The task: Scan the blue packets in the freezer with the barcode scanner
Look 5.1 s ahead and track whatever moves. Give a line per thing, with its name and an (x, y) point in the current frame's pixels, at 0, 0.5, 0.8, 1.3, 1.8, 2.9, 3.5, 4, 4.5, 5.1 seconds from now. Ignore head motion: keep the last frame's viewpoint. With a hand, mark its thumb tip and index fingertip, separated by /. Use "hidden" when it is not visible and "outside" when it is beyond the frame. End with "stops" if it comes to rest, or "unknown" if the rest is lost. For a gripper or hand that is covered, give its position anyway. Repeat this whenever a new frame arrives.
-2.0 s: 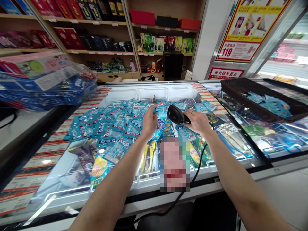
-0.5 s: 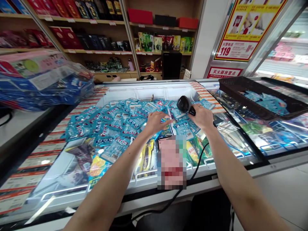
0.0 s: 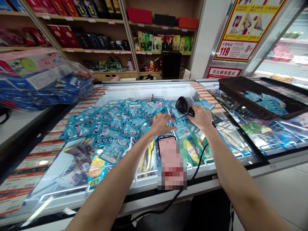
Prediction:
black handheld barcode scanner: (183, 106) (184, 106) (181, 107) (176, 113) (176, 113) (176, 112) (181, 108) (182, 107) (180, 108) (179, 109)
small blue packet: (177, 114) (172, 116) (162, 108) (159, 108) (159, 108) (153, 108) hidden hidden hidden hidden
small blue packet: hidden hidden hidden hidden hidden hidden hidden hidden (174, 125) (163, 113)
left hand: (177, 129)/(174, 123) (169, 118)/(165, 113) (159, 111)/(156, 107) (157, 111)/(154, 107) (157, 111)/(154, 108) (148, 109)/(146, 105) (157, 119)/(158, 118) (167, 126)/(176, 125) (171, 128)/(169, 118) (161, 118)/(158, 108)
right hand: (189, 114)/(190, 108) (189, 113)/(191, 108) (187, 114)/(188, 108) (184, 118)/(183, 112) (183, 119)/(183, 112) (184, 119)/(183, 112) (188, 115)/(188, 109) (188, 115)/(189, 108) (187, 116)/(188, 109) (185, 116)/(187, 110)

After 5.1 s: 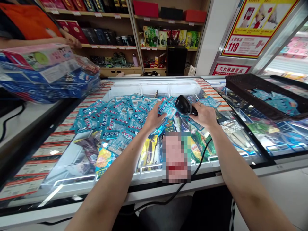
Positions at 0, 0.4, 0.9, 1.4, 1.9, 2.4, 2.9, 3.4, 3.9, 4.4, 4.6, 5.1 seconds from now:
black handheld barcode scanner: (184, 105) (179, 112) (178, 112) (178, 113) (178, 112) (179, 111) (181, 108) (185, 105) (189, 103) (192, 103) stops
small blue packet: (168, 108) (163, 107) (163, 108) (163, 108) (163, 108) (160, 107) hidden hidden hidden hidden hidden hidden
left hand: (166, 114)/(163, 104) (159, 108)/(157, 107) (159, 108)/(157, 106) (159, 109)/(157, 106) (159, 108)/(157, 106) (158, 108)/(153, 98) (165, 115)/(166, 113) (162, 113)/(164, 111) (165, 113)/(166, 113) (173, 99)/(172, 96) (175, 100)/(175, 96) (176, 111)/(174, 107)
right hand: (190, 113)/(192, 106) (187, 118)/(186, 111) (186, 119)/(185, 112) (186, 119)/(185, 112) (186, 119)/(185, 112) (187, 118)/(186, 111) (188, 116)/(188, 109) (192, 113)/(193, 106) (196, 112)/(196, 104) (199, 111)/(199, 105) stops

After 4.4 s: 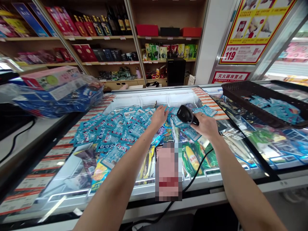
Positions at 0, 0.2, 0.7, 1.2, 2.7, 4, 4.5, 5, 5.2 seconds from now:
black handheld barcode scanner: (186, 115) (186, 114) (185, 115) (184, 116) (175, 125) (174, 125) (175, 124) (173, 126) (173, 126)
small blue packet: hidden hidden (168, 120) (170, 118) (159, 121) stops
left hand: (168, 111)/(167, 107) (171, 111)/(171, 107) (171, 123)/(170, 118) (175, 123)/(168, 115) (157, 122)/(151, 115) stops
right hand: (193, 123)/(193, 116) (193, 122)/(194, 116) (192, 124)/(193, 117) (191, 125)/(191, 116) (183, 131)/(182, 124) (182, 132)/(182, 124) (183, 130)/(183, 123) (181, 132)/(180, 125) (181, 133)/(180, 126)

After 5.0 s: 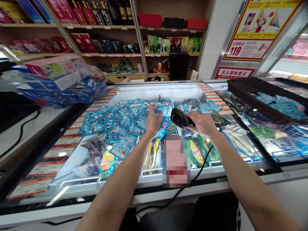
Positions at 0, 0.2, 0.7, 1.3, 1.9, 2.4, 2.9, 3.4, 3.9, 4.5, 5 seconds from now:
black handheld barcode scanner: (180, 118) (180, 118) (182, 116) (188, 112) (190, 111) (189, 111) (188, 111) (185, 114) (184, 114) (184, 114) (187, 112)
small blue packet: hidden hidden hidden hidden (176, 111) (176, 111) (174, 109) (171, 110) (171, 110) (170, 110) (165, 106)
left hand: (163, 113)/(157, 106) (163, 113)/(157, 106) (160, 113)/(155, 101) (162, 117)/(165, 117) (164, 115)/(167, 113) (173, 115)/(170, 115) (171, 116)/(169, 103) (165, 115)/(168, 104) (165, 115)/(168, 104) (165, 115)/(168, 104) (163, 112)/(160, 102)
right hand: (188, 124)/(187, 117) (188, 125)/(187, 118) (190, 123)/(189, 116) (195, 119)/(195, 111) (196, 119)/(197, 110) (195, 118)/(196, 111) (194, 119)/(195, 112) (192, 121)/(192, 114) (192, 121)/(192, 114) (192, 121)/(192, 114) (194, 120)/(194, 112)

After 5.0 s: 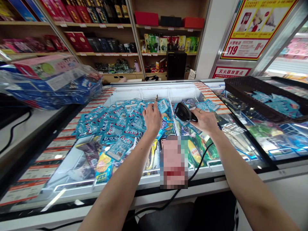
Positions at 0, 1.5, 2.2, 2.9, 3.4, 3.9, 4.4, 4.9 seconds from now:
small blue packet: hidden (176, 118) (166, 111) (165, 110) (166, 110) (163, 108) hidden hidden
left hand: (160, 112)/(157, 102) (176, 121)/(172, 113) (164, 112)/(159, 103) (164, 111)/(159, 104) (164, 111)/(159, 104) (162, 109)/(158, 101) (165, 114)/(170, 112) (165, 116)/(167, 112)

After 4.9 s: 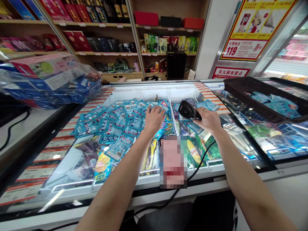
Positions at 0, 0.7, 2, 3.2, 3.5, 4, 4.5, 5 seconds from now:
black handheld barcode scanner: (188, 110) (190, 109) (195, 110) (193, 114) (190, 114) (186, 115) (185, 116) (183, 118)
small blue packet: hidden hidden (180, 107) (164, 109) (163, 109) (162, 109) (165, 109) (165, 110)
left hand: (165, 116)/(167, 112) (163, 115)/(167, 113) (180, 106)/(171, 105) (160, 111)/(157, 111) (158, 112)/(157, 108) (159, 112)/(158, 111) (160, 112)/(159, 111) (161, 113)/(158, 114)
right hand: (194, 118)/(195, 110) (197, 117)/(197, 110) (202, 118)/(202, 111) (200, 121)/(200, 113) (197, 121)/(197, 114) (193, 121)/(193, 114) (193, 123)/(192, 116) (191, 124)/(190, 117)

